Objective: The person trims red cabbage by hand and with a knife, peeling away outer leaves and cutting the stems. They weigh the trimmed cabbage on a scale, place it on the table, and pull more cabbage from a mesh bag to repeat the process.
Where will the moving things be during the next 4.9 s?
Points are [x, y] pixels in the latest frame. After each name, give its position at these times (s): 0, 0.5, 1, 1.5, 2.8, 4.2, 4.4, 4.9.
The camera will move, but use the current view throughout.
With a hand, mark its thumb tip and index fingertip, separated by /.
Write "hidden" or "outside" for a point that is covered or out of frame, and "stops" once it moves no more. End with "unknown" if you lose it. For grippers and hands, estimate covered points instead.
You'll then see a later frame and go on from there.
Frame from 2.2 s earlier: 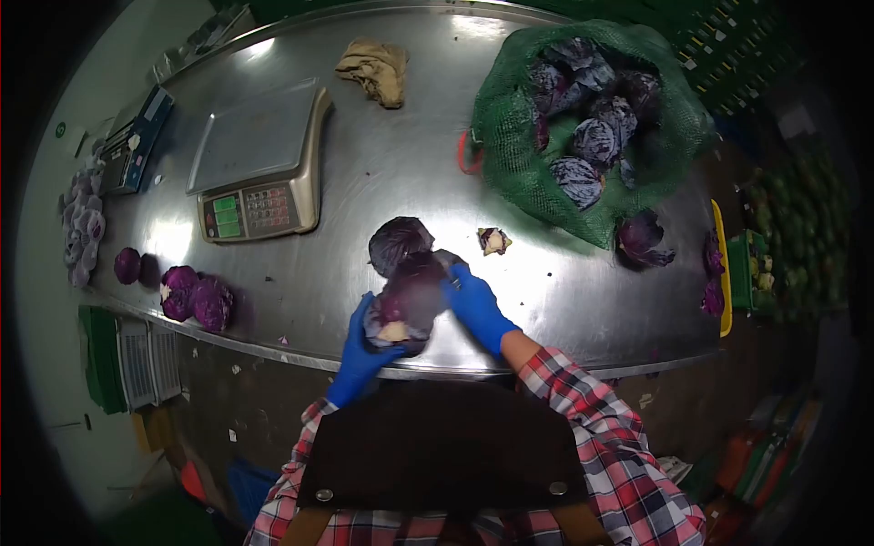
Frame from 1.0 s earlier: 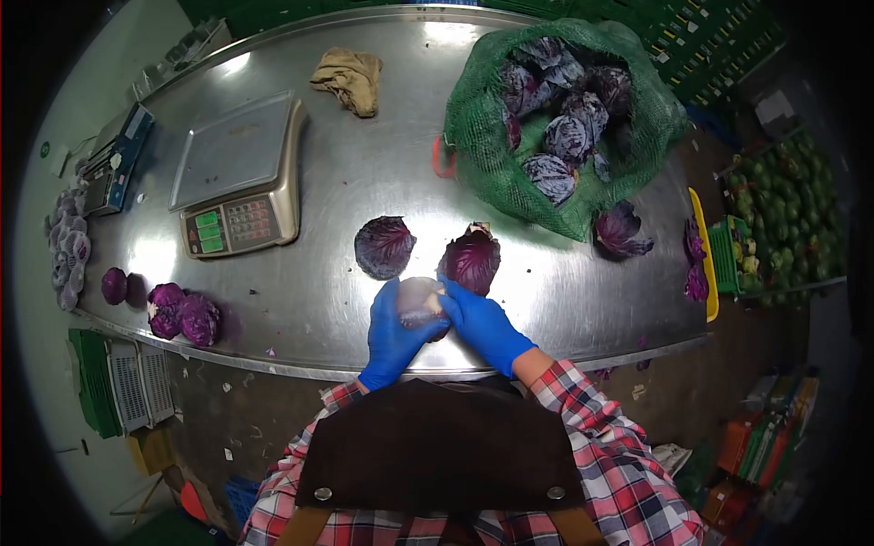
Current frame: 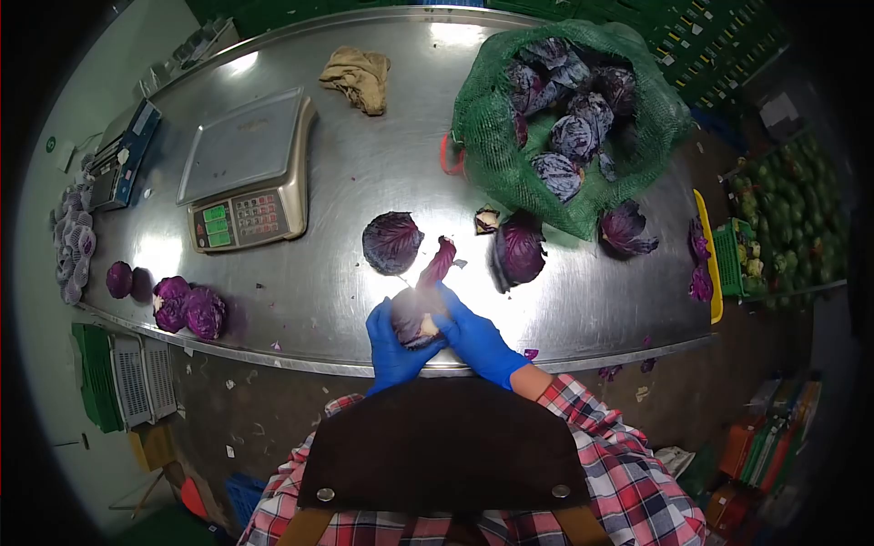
red cabbage head: [418, 317] [416, 317] [419, 320] [415, 319] [399, 312] [291, 224] [250, 158] [242, 157]
curved knife: [441, 274] [417, 294] [432, 281] [419, 293] [469, 270] [430, 268] [433, 288] [459, 248]
large torn cabbage leaf: hidden hidden hidden hidden [445, 330] [416, 257] stops
left hand: [442, 341]/[390, 303] [438, 336]/[390, 306] [443, 342]/[389, 310] [442, 341]/[388, 308] [399, 341]/[379, 288] [243, 234]/[261, 211] [262, 165]/[223, 145] [293, 227]/[249, 212]
right hand: [437, 317]/[446, 288] [438, 318]/[446, 294] [441, 310]/[441, 294] [436, 318]/[443, 289] [457, 297]/[458, 300] [416, 285]/[406, 286] [424, 301]/[418, 301] [453, 274]/[447, 263]

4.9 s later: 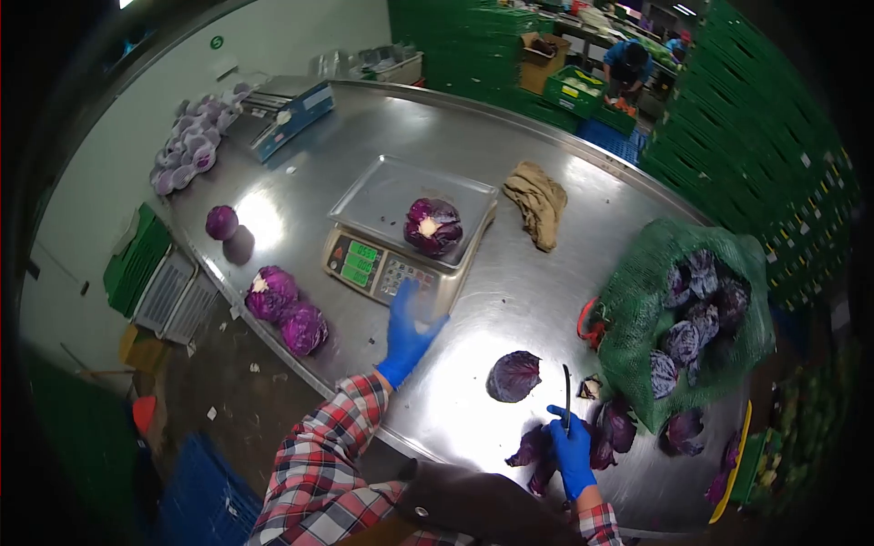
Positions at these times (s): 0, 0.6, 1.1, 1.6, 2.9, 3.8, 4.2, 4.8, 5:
red cabbage head: [433, 227] [433, 227] [433, 227] [406, 291] [425, 422] [502, 418] [502, 421] [481, 430] [482, 429]
curved knife: [568, 407] [554, 380] [507, 247] [493, 279] [535, 446] [534, 414] [533, 398] [526, 411] [524, 415]
round dark cabbage leaf: [513, 375] [577, 347] stops
left hand: [446, 322]/[413, 284] [399, 288]/[374, 256] [359, 203]/[345, 186] [355, 282]/[392, 260] [405, 425]/[426, 380] [514, 442]/[491, 392] [509, 451]/[497, 405] [492, 457]/[457, 413] [493, 456]/[458, 412]
right hand: [554, 425]/[552, 414] [540, 384]/[539, 375] [491, 248]/[490, 239] [474, 298]/[464, 276] [519, 469]/[514, 453] [521, 436]/[532, 414] [538, 410]/[534, 405] [494, 449]/[515, 416] [503, 441]/[514, 414]

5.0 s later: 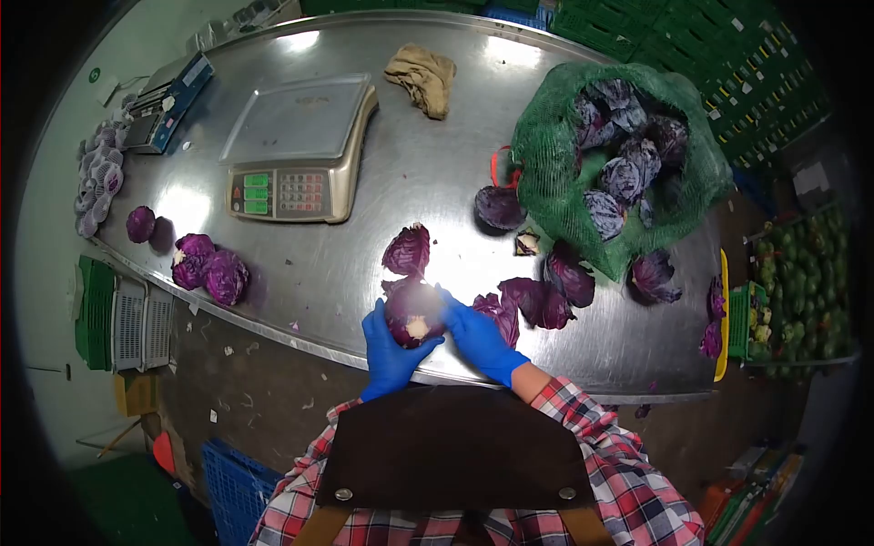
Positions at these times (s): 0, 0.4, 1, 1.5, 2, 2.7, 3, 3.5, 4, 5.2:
red cabbage head: [415, 314] [411, 326] [412, 326] [404, 302] [410, 302] [407, 303] [405, 308] [340, 231] [301, 121] [263, 123]
curved knife: [453, 286] [449, 299] [449, 286] [449, 275] [444, 263] [447, 263] [446, 271] [460, 280] [456, 304] [448, 308]
left hand: [436, 342]/[381, 302] [434, 357]/[377, 307] [409, 361]/[393, 299] [405, 309]/[369, 284] [420, 325]/[389, 274] [412, 327]/[387, 274] [406, 334]/[385, 277] [307, 235]/[318, 215] [313, 124]/[280, 105] [362, 259]/[352, 240]
right hand: [437, 320]/[442, 288] [444, 322]/[443, 308] [436, 313]/[444, 270] [431, 288]/[435, 292] [424, 287]/[435, 282] [427, 283]/[433, 281] [430, 290]/[435, 289] [444, 294]/[450, 304] [441, 328]/[446, 329] [438, 328]/[441, 332]

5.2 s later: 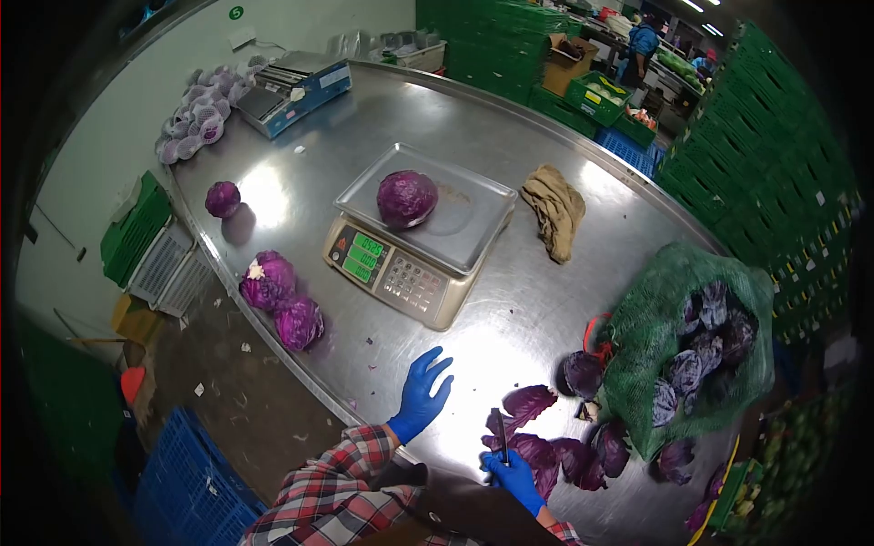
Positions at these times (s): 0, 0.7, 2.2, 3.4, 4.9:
red cabbage head: [407, 199] [407, 199] [405, 190] [378, 377] [378, 377]
red cabbage head: hidden hidden hidden [699, 325] [510, 440]
curved knife: [503, 444] [544, 431] hidden [751, 371] [553, 462]
veined magenta cabbage leaf: [529, 401] [568, 399] stops
left hand: [451, 380]/[451, 361] [456, 396]/[459, 377] [416, 201]/[400, 171] [703, 327]/[698, 317] [510, 443]/[504, 406]
right hand: [488, 458]/[487, 460] [526, 439]/[524, 442] [530, 437]/[526, 439] [739, 376]/[745, 366] [535, 474]/[540, 445]

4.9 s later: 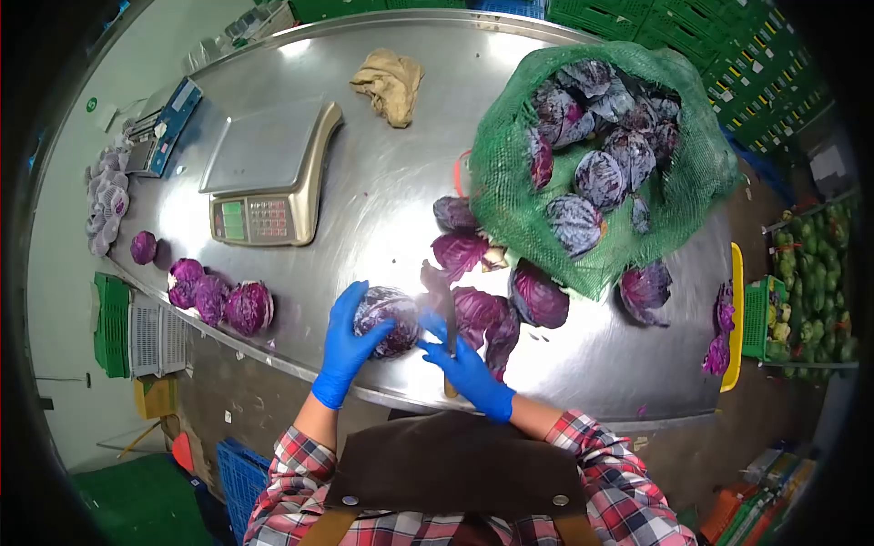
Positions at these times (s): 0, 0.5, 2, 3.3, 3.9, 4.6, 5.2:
red cabbage head: [386, 321] [372, 333] [401, 345] [406, 337] [419, 324] [416, 319] [423, 324]
curved knife: [451, 332] [410, 328] [459, 313] [453, 315] [429, 302] [447, 301] [448, 279]
small magenta cabbage leaf: hidden hidden hidden [363, 382] [343, 328] [362, 283] [362, 283]
left hand: [387, 325]/[363, 287] [381, 344]/[347, 301] [418, 369]/[373, 316] [396, 374]/[388, 307] [440, 346]/[392, 292] [412, 346]/[386, 301] [427, 349]/[419, 294]
right hand: [431, 351]/[429, 317] [424, 356]/[421, 344] [447, 319]/[452, 308] [437, 320]/[440, 286] [438, 323]/[448, 294] [440, 316]/[458, 280] [445, 319]/[466, 270]

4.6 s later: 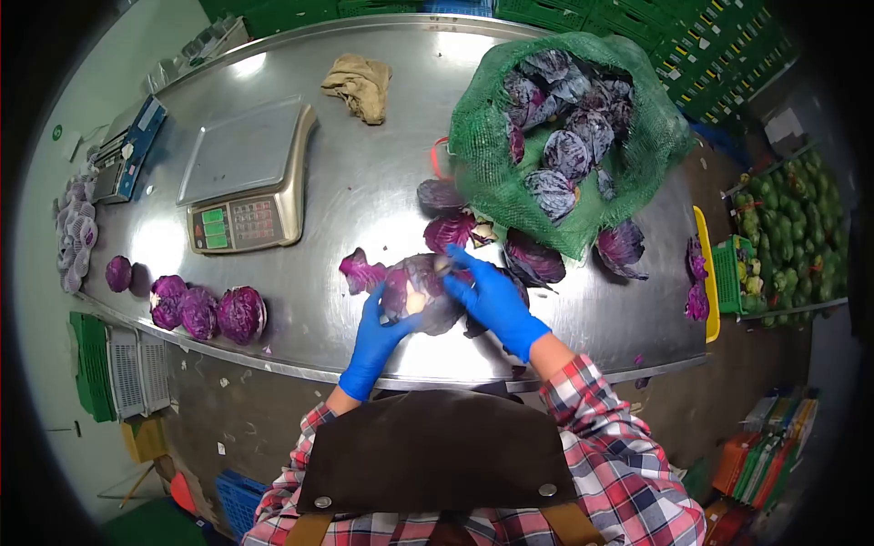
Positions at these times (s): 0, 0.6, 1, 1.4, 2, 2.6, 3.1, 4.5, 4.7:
red cabbage head: [421, 293] [430, 294] [424, 297] [426, 293] [431, 290] [438, 291] [421, 321] [396, 322] [403, 313]
curved knife: [451, 269] [447, 251] [445, 240] [443, 268] [446, 264] [453, 251] hidden [526, 237] [435, 290]
left hand: [419, 321]/[384, 285] [439, 316]/[421, 268] [434, 320]/[403, 268] [444, 324]/[410, 270] [443, 306]/[413, 265] [454, 311]/[406, 264] [424, 359]/[404, 290] [355, 314]/[397, 309] [379, 314]/[395, 312]
right hand: [448, 283]/[457, 250] [451, 286]/[464, 240] [451, 264]/[455, 268] [440, 302]/[453, 290] [447, 290]/[451, 255] [458, 269]/[455, 270] [437, 317]/[450, 262] [511, 261]/[510, 249] [434, 313]/[434, 282]

